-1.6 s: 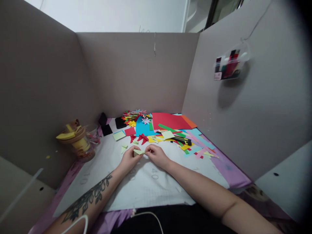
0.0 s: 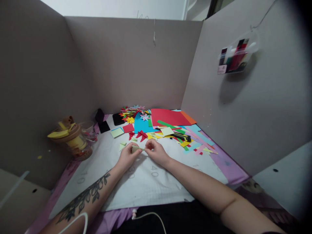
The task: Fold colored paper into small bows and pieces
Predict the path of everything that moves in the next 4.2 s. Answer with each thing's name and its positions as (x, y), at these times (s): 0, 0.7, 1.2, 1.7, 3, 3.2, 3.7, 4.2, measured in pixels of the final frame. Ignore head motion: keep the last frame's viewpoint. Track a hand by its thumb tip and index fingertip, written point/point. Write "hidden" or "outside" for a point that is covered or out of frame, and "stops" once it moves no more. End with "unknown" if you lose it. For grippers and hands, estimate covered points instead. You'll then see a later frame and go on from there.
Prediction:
left hand: (141, 150)/(138, 149) (137, 150)/(138, 149) (135, 154)/(142, 152) (136, 154)/(143, 153) (141, 151)/(138, 147) (141, 152)/(138, 148) (142, 151)/(140, 147) (139, 148)/(136, 144)

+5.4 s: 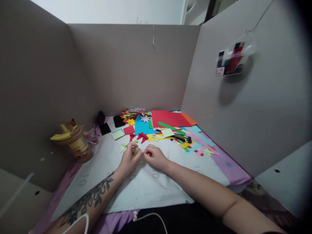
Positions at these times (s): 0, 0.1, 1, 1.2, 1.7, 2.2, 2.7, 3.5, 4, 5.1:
light green folded paper piece: (138, 151) (139, 152) (146, 146) (146, 147) (147, 146) (147, 145) (146, 146) (146, 148) (146, 150) (148, 146)
left hand: (141, 152)/(137, 147) (139, 150)/(135, 145) (143, 152)/(143, 153) (142, 150)/(142, 147) (141, 152)/(142, 151) (142, 152)/(144, 151) (142, 151)/(140, 152) (143, 152)/(139, 152) (143, 152)/(141, 149) (140, 152)/(140, 147)
right hand: (145, 154)/(145, 156) (146, 153)/(146, 155) (146, 149)/(149, 151) (146, 150)/(146, 151) (147, 149)/(147, 150) (147, 149)/(148, 151) (145, 150)/(147, 151) (143, 153)/(149, 154) (144, 154)/(149, 156) (148, 147)/(149, 148)

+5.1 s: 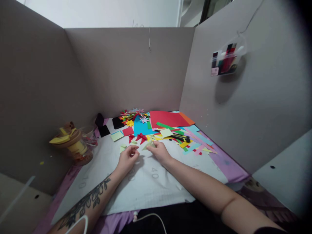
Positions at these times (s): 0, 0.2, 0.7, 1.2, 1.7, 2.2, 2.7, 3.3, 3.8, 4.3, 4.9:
light green folded paper piece: (147, 146) (147, 148) (147, 149) (141, 145) (142, 147) (141, 148) (142, 149) (143, 152) stops
left hand: (139, 153)/(139, 148) (142, 153)/(141, 151) (141, 154)/(142, 157) (138, 149)/(137, 153) (142, 152)/(140, 155) stops
right hand: (146, 148)/(148, 149) (145, 150)/(148, 152) (142, 152)/(144, 151) (151, 140)/(152, 141) (144, 149)/(147, 151) (143, 150)/(146, 151) (143, 152)/(144, 151) (143, 152)/(144, 151) (146, 154)/(144, 152) (147, 153)/(144, 152) (144, 151)/(144, 153)

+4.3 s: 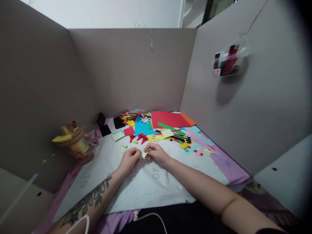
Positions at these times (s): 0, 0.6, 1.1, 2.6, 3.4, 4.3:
light green folded paper piece: (144, 154) (143, 154) (143, 153) (144, 155) (138, 147) (143, 153)

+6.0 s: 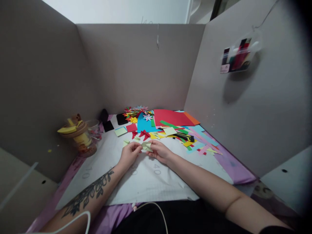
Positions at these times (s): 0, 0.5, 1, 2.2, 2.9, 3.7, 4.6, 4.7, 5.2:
light green folded paper piece: (147, 147) (147, 150) (147, 152) (147, 154) (147, 152) (146, 152) (145, 151) stops
left hand: (143, 147)/(141, 148) (145, 150)/(145, 151) (146, 151)/(146, 151) (145, 152)/(146, 153) (144, 149)/(145, 151) (147, 155)/(147, 149) (144, 151)/(144, 153) (145, 151)/(144, 154) (143, 152)/(144, 146)
right hand: (148, 148)/(148, 145) (147, 147)/(147, 149) (149, 149)/(147, 151) (149, 151)/(148, 152) (148, 150)/(148, 150) (149, 149)/(150, 147) (148, 151)/(146, 149) (148, 151)/(147, 150) (150, 147)/(151, 146)

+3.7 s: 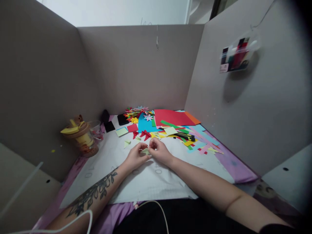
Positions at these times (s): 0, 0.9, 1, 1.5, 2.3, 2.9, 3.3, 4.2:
light green folded paper piece: (146, 151) (146, 150) (146, 150) (146, 148) (152, 145) (148, 147) stops
left hand: (148, 155)/(148, 149) (145, 150)/(145, 153) (145, 151)/(145, 153) (144, 151)/(144, 146) (144, 151)/(143, 148) (125, 131)/(127, 132) (131, 132)/(132, 132) (132, 131)/(131, 132)
right hand: (150, 149)/(151, 147) (148, 150)/(147, 149) (149, 151)/(147, 149) (151, 147)/(151, 145) (154, 143)/(156, 142) (152, 146)/(150, 148) (151, 148)/(148, 147) (150, 151)/(149, 153)

